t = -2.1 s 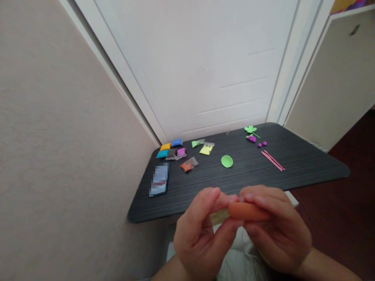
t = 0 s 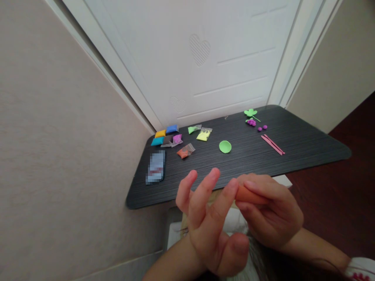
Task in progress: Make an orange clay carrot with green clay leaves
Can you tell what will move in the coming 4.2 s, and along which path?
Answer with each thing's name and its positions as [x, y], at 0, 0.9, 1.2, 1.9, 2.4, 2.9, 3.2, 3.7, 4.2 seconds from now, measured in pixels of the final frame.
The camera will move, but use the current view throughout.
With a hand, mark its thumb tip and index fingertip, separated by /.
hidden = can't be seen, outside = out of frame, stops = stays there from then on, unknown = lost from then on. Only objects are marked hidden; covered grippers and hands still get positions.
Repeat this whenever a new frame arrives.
orange clay roll: [252, 196] [239, 180] [234, 177] [232, 178] [234, 189] [234, 189] [234, 187] [233, 186] [231, 185]
right hand: [238, 210]/[251, 185] [229, 190]/[234, 171] [227, 186]/[226, 171] [227, 182]/[223, 172] [230, 190]/[228, 183] [231, 192]/[229, 184] [235, 194]/[231, 182] [231, 190]/[224, 180] [229, 192]/[221, 179]

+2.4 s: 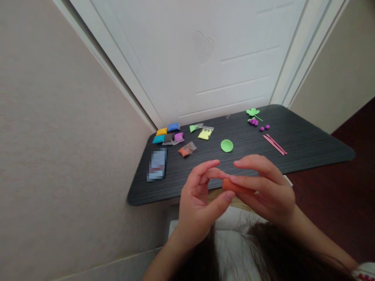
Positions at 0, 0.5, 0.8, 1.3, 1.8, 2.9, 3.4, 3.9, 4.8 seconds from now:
orange clay roll: [238, 187] [238, 188] [238, 186] [236, 185] [234, 184] [233, 186] [231, 186] [231, 185] [224, 181]
left hand: [232, 196]/[216, 163] [229, 193]/[217, 166] [228, 193]/[217, 166] [226, 189]/[214, 163] [226, 186]/[219, 164] [228, 189]/[217, 159] [227, 188]/[217, 159] [229, 190]/[217, 157] [225, 186]/[215, 159]
right hand: [233, 189]/[232, 181] [234, 191]/[232, 182] [238, 193]/[235, 180] [234, 189]/[227, 178] [231, 190]/[224, 177] [228, 190]/[218, 177] [229, 189]/[221, 181] [230, 189]/[221, 179] [232, 188]/[226, 179]

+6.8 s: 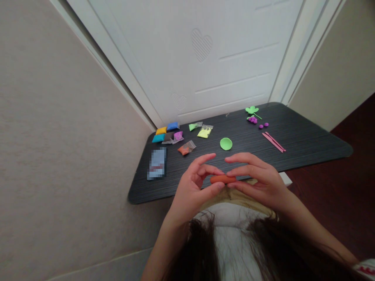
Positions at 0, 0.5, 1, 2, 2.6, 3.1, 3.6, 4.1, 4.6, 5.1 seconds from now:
orange clay roll: [223, 179] [223, 178] [224, 175] [220, 167] stops
left hand: [224, 187]/[215, 156] [222, 185]/[214, 156] [222, 180]/[219, 160] [218, 173]/[222, 167] [221, 170]/[225, 166] [221, 170]/[224, 167] [220, 170]/[223, 167] [160, 156]/[154, 145] [153, 160]/[146, 152] [221, 172]/[223, 166]
right hand: [234, 185]/[229, 177] [234, 185]/[229, 177] [231, 180]/[224, 173] [224, 172]/[220, 168] [223, 173]/[219, 168] [222, 173]/[220, 169] stops

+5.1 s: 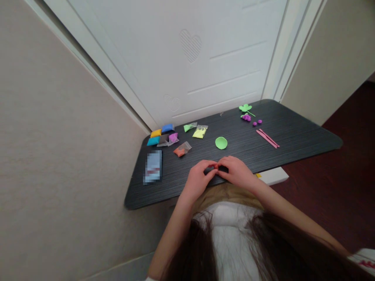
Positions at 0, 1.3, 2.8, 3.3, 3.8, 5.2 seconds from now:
left hand: [217, 172]/[219, 166] [212, 166]/[213, 161] [213, 167]/[214, 162] stops
right hand: [218, 173]/[217, 170] [225, 164]/[220, 162] stops

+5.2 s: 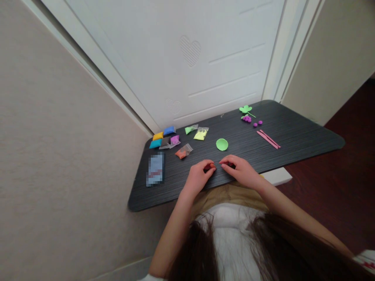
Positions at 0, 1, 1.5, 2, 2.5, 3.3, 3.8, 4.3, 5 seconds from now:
orange clay roll: [211, 165] [218, 175] [221, 179] [224, 180] [226, 180] [228, 181] [226, 179] [223, 178] [219, 176]
left hand: [214, 169]/[215, 165] [218, 176]/[214, 166] [216, 179]/[213, 169] [215, 180]/[212, 168] [213, 178]/[213, 167] [219, 182]/[215, 167] [217, 180]/[213, 167] [214, 179]/[209, 166] [210, 176]/[205, 165]
right hand: [225, 166]/[220, 165] [225, 182]/[220, 171] [224, 186]/[219, 176] [223, 186]/[218, 176] [223, 186]/[219, 177] [222, 186]/[217, 178] [223, 184]/[219, 177] [223, 185]/[220, 174] [226, 183]/[222, 172]

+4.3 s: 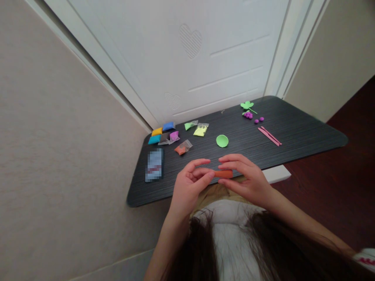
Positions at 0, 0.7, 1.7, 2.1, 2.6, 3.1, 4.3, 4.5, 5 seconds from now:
orange clay roll: [223, 174] [218, 172] [221, 171] [218, 170] [219, 171] [218, 172] [217, 176] stops
left hand: [213, 175]/[209, 162] [210, 173]/[205, 161] [214, 177]/[214, 165] [211, 177]/[211, 166] [212, 179]/[212, 169] [215, 180]/[215, 170] [218, 183]/[219, 172] stops
right hand: [223, 181]/[219, 170] [226, 180]/[222, 169] [229, 172]/[220, 173] [227, 173]/[220, 173] [227, 172]/[223, 174] [227, 173]/[222, 174] [225, 177]/[222, 176] [224, 178]/[222, 177] [228, 173]/[220, 174]

